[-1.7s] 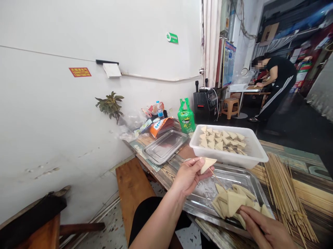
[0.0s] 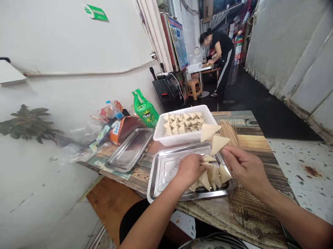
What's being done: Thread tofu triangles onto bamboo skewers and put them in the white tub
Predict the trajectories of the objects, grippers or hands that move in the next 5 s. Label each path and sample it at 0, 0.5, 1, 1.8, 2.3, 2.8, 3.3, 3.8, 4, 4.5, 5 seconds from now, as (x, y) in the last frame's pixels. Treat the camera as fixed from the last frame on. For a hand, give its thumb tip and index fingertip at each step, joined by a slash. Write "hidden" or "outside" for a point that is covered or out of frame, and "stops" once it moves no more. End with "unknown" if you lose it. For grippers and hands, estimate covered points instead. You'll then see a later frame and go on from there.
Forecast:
bamboo skewer with tofu: (219, 143) (209, 155) (201, 166) stops
tofu triangle: (209, 131) (197, 145) (189, 159) stops
tofu triangle: (208, 159) (177, 144) (163, 146) (163, 145) (163, 146) (163, 145) (165, 146) (166, 145) (167, 146) (170, 149) (176, 150)
left hand: (206, 167)/(205, 165) (175, 144)/(174, 144) (162, 144)/(164, 139) (160, 143)/(163, 142) (161, 144)/(164, 143) (160, 144)/(163, 142) (163, 145)/(166, 143) (161, 142)/(167, 143) (162, 143)/(166, 144) (164, 147)/(169, 146) (170, 148)/(177, 148)
right hand: (224, 153)/(219, 157) (214, 165)/(211, 164) (207, 174)/(203, 174) (208, 175)/(202, 174) (207, 176)/(203, 175) (208, 176)/(202, 176) (207, 176)/(203, 177) (207, 176)/(203, 175) (207, 177)/(204, 177) (207, 180)/(203, 175) (207, 177)/(203, 174)

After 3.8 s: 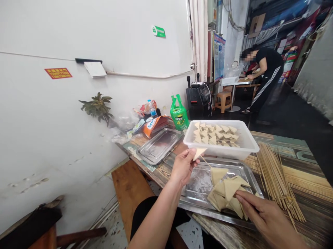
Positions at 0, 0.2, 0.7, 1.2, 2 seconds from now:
bamboo skewer with tofu: (231, 188) (231, 188) (231, 190) (231, 188) (225, 129)
tofu triangle: (218, 174) (218, 175) (219, 176) (219, 174) (217, 127)
tofu triangle: (199, 153) (199, 153) (203, 157) (209, 161) (209, 125)
left hand: (196, 148)/(199, 151) (196, 149)/(199, 152) (199, 153)/(202, 154) (204, 156)/(209, 158) (197, 179)/(198, 174)
right hand: (240, 200)/(232, 198) (240, 202)/(233, 200) (239, 205)/(233, 198) (240, 202)/(232, 196) (226, 131)/(227, 131)

